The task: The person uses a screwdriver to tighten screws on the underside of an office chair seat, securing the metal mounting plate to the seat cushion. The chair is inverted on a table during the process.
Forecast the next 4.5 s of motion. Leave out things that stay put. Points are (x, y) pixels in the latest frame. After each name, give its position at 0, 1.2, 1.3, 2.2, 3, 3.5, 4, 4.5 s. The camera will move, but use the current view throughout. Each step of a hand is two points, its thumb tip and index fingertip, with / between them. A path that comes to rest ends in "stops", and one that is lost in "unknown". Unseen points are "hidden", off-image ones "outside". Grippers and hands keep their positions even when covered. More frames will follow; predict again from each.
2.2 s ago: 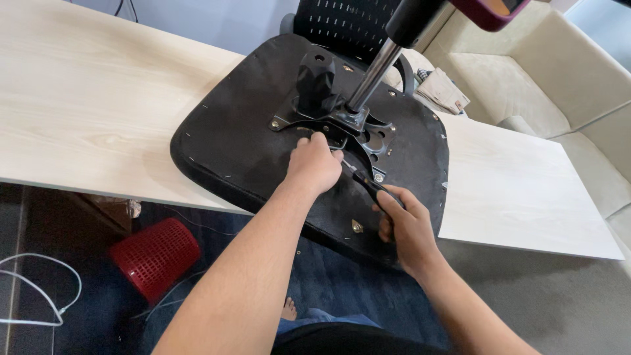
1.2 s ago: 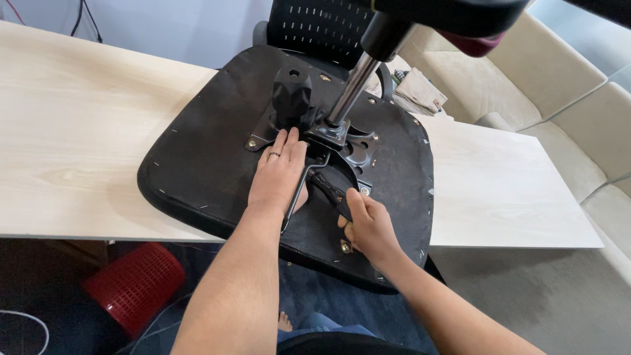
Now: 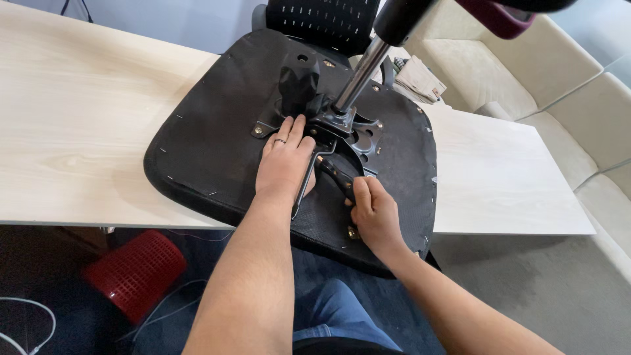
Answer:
right hand: (356, 181)/(349, 189) (348, 192)/(354, 175) (348, 190)/(354, 176) (354, 189)/(351, 181) (338, 201)/(349, 181) (339, 198)/(349, 179) (349, 191)/(350, 187) (362, 178)/(353, 197)

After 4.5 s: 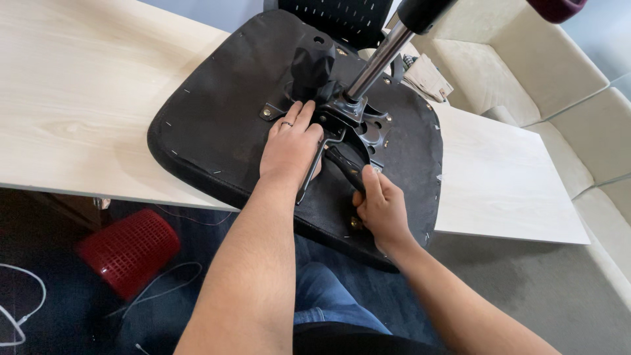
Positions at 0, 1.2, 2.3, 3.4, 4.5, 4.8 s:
left hand: (315, 145)/(316, 139) (314, 146)/(315, 135) (313, 160)/(322, 143) (313, 149)/(317, 133) (315, 145)/(311, 142) (311, 149)/(311, 141)
right hand: (367, 169)/(355, 188) (350, 182)/(352, 171) (346, 188)/(356, 178) (358, 173)/(359, 167) (355, 181)/(353, 175) (350, 184)/(357, 171)

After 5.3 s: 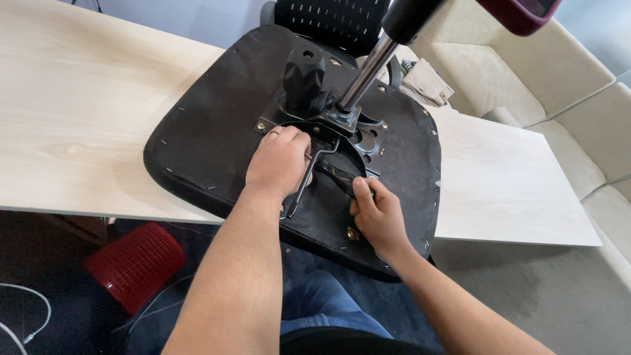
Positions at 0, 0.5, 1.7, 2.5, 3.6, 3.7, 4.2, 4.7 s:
right hand: (355, 181)/(349, 191) (349, 194)/(356, 179) (359, 186)/(357, 179) (365, 177)/(357, 183) (358, 189)/(360, 170) (360, 184)/(360, 173) (368, 176)/(359, 187) (366, 187)/(362, 188)

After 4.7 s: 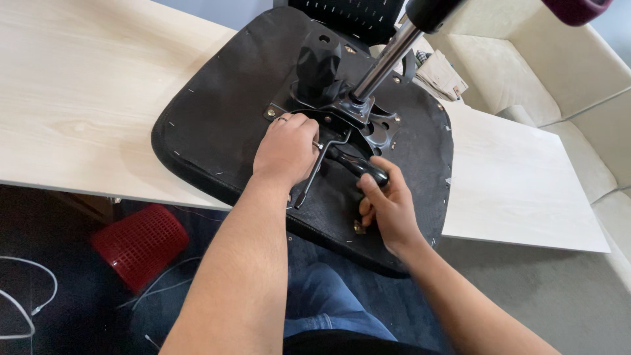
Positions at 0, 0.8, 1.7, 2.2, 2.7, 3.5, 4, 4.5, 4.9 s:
black-handled screwdriver: (346, 160) (355, 168) (440, 147) (411, 154) (403, 161) (432, 178) (412, 189) (389, 190) (369, 190)
left hand: (312, 144)/(313, 142) (286, 155)/(289, 140) (370, 149)/(372, 134) (361, 146)/(364, 122) (360, 150)/(366, 122) (348, 138)/(339, 136) (355, 140)/(346, 142) (357, 130)/(353, 147) (353, 132)/(355, 147)
right hand: (373, 179)/(369, 180) (398, 173)/(388, 181) (498, 144)/(491, 156) (455, 156)/(447, 162) (431, 163)/(425, 165) (469, 195)/(466, 194) (453, 210)/(447, 211) (426, 216)/(414, 213) (386, 213)/(376, 213)

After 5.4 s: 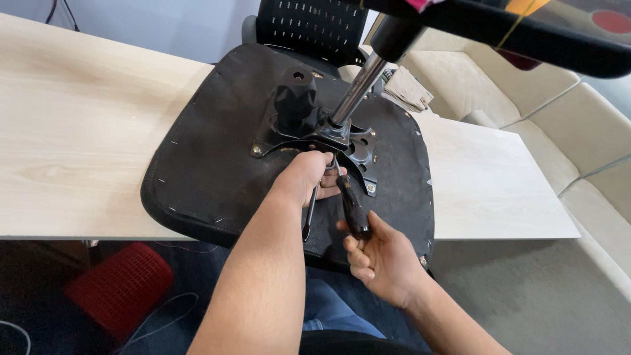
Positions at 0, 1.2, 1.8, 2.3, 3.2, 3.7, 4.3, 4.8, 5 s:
black-handled screwdriver: (349, 196) (344, 194) (343, 197) (352, 184) (344, 192) (351, 183) stops
right hand: (370, 208)/(336, 222) (360, 203)/(335, 210) (359, 204)/(346, 215) (358, 203)/(362, 194) (362, 198)/(352, 206) (357, 199)/(360, 192) (376, 189)/(362, 201) (376, 187)/(364, 194) (370, 190)/(361, 196)

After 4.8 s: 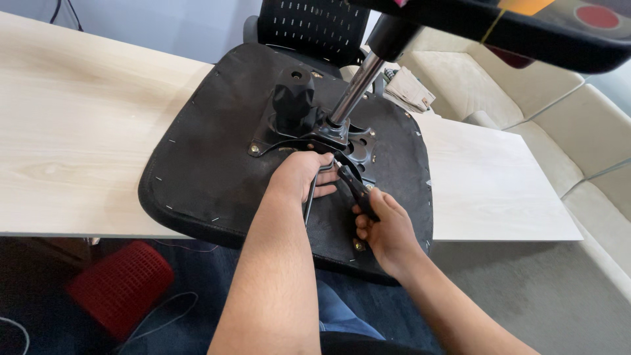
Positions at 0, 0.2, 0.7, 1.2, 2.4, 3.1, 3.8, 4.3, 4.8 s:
right hand: (376, 188)/(363, 196) (370, 191)/(361, 197) (376, 187)/(361, 198) (357, 188)/(353, 184) (365, 188)/(358, 192) (371, 188)/(361, 192) (368, 187)/(360, 192) (365, 186)/(358, 194) (351, 191)/(351, 189)

